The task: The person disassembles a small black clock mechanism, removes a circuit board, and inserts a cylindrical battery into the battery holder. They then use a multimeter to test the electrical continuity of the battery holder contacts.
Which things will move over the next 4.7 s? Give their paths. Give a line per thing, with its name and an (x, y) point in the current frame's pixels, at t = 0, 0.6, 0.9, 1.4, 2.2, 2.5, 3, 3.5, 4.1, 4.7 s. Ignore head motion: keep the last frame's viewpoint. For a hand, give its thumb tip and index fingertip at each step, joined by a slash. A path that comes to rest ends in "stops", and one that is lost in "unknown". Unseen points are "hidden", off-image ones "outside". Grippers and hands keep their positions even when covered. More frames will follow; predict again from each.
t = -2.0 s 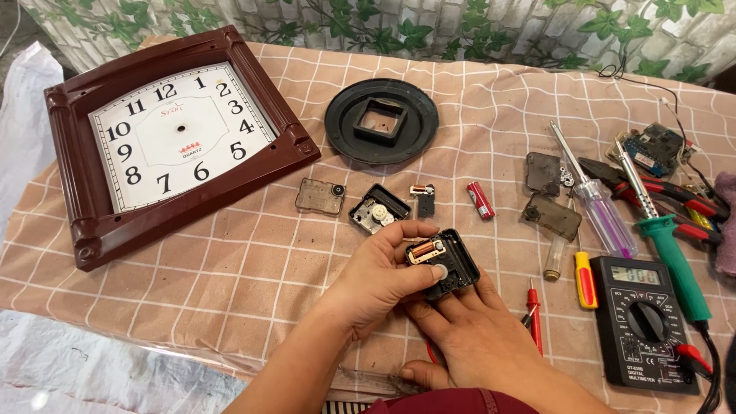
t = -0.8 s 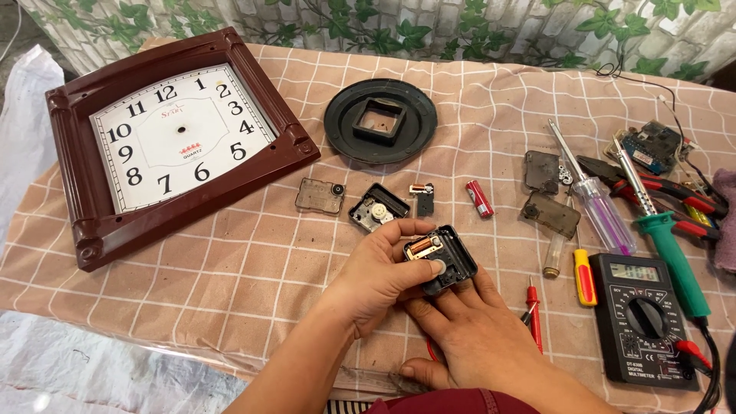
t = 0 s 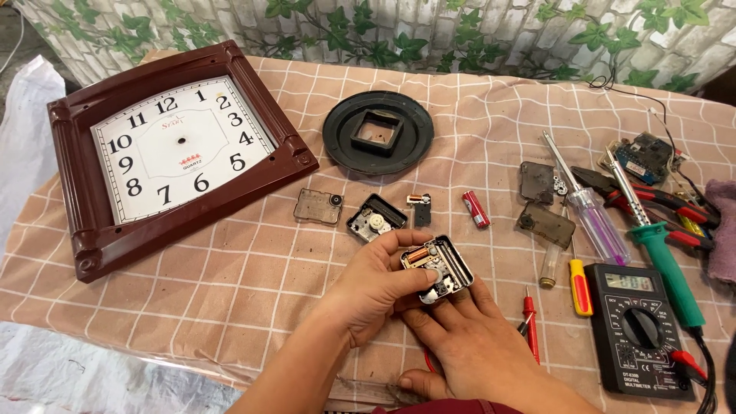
black clock mechanism with copper coil: (437, 269) (438, 271) (437, 271) (404, 261) stops
black multimeter probe: (523, 328) (523, 328) (523, 328) (523, 328) (523, 328) (523, 328) (523, 328) (523, 328) (494, 365) (500, 353)
left hand: (435, 276)/(430, 239) (434, 269)/(431, 240) (436, 272)/(431, 240) (387, 264)/(390, 235) (372, 269)/(381, 235) stops
right hand: (400, 381)/(400, 298) (400, 384)/(401, 300) (400, 384)/(400, 300) (404, 364)/(405, 295) (543, 321)/(557, 325) (522, 322)/(545, 296) (530, 340)/(541, 303) (533, 336)/(543, 297) (483, 348)/(520, 388) (490, 356)/(525, 382)

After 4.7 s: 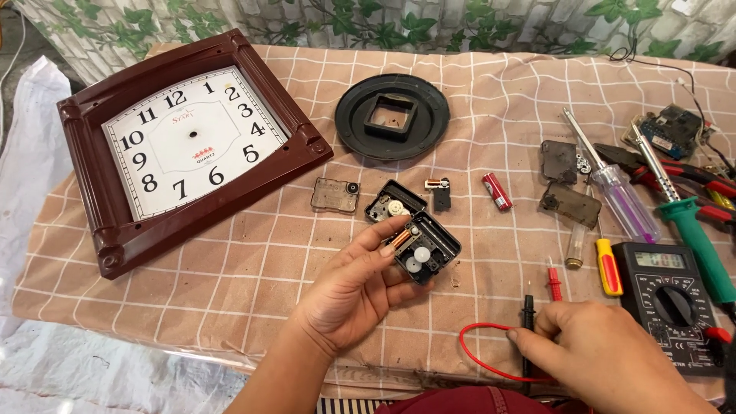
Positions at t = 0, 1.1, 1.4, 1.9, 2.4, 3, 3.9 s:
black clock mechanism with copper coil: (423, 246) (426, 243) (425, 243) (426, 244) (424, 243) (427, 242) (449, 276)
black multimeter probe: (528, 334) (692, 272) outside outside outside (623, 144) (586, 185)
red multimeter probe: (555, 290) (647, 363) (713, 303) (708, 258) (601, 309) stops
left hand: (394, 253)/(406, 222) (396, 243)/(408, 218) (394, 242)/(406, 219) (395, 246)/(408, 220) (391, 243)/(406, 220) (392, 243)/(408, 217) (433, 258)/(436, 244)
right hand: (517, 337)/(554, 362) (679, 245)/(642, 250) outside outside outside/(719, 161) (647, 178)/(635, 143) (618, 217)/(618, 196)

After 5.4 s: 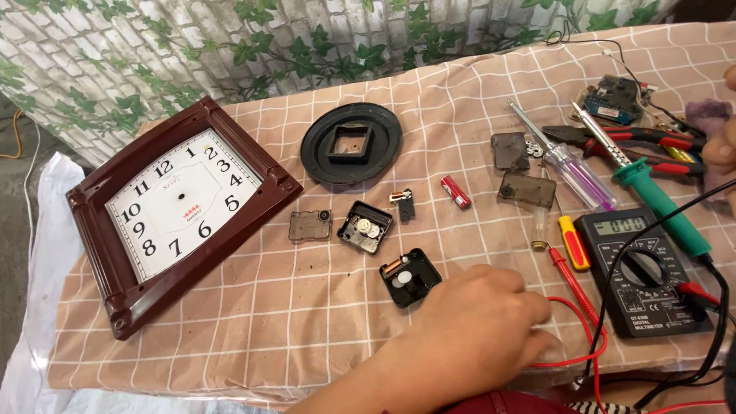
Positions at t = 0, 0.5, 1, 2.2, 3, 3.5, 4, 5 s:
black multimeter probe: hidden hidden hidden hidden hidden (685, 206) (656, 208) (669, 211)
red multimeter probe: (573, 284) (585, 267) (643, 302) (708, 238) (643, 245) (615, 248) (589, 270) (606, 291)
left hand: (555, 353)/(535, 328) (568, 304)/(567, 304) (572, 290)/(582, 290) (542, 268)/(560, 268) (615, 334)/(633, 293) (587, 281)/(569, 260) (588, 291)/(593, 272) (603, 301)/(607, 299)

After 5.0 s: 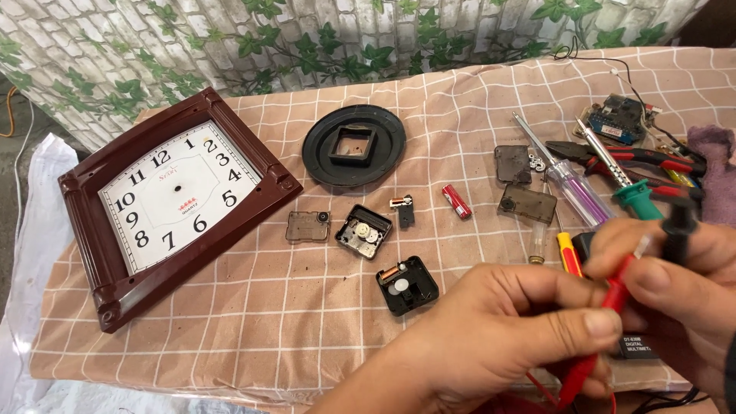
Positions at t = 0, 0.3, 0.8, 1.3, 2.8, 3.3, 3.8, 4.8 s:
black multimeter probe: (677, 237) (650, 232) (669, 231) (677, 235) hidden hidden hidden (540, 235)
red multimeter probe: (607, 313) (584, 292) (599, 290) (609, 301) (657, 277) (647, 291) (641, 299) (518, 234)
left hand: (608, 325)/(611, 323) (604, 315)/(596, 298) (603, 324)/(595, 322) (606, 335)/(623, 325) (620, 343)/(652, 340) (608, 345)/(633, 317) (624, 339)/(632, 331) (345, 302)/(326, 260)
right hand: (636, 273)/(597, 269) (602, 262)/(586, 255) (615, 261)/(596, 254) (649, 270)/(607, 263) (692, 230)/(646, 225) (657, 249)/(627, 219) unknown

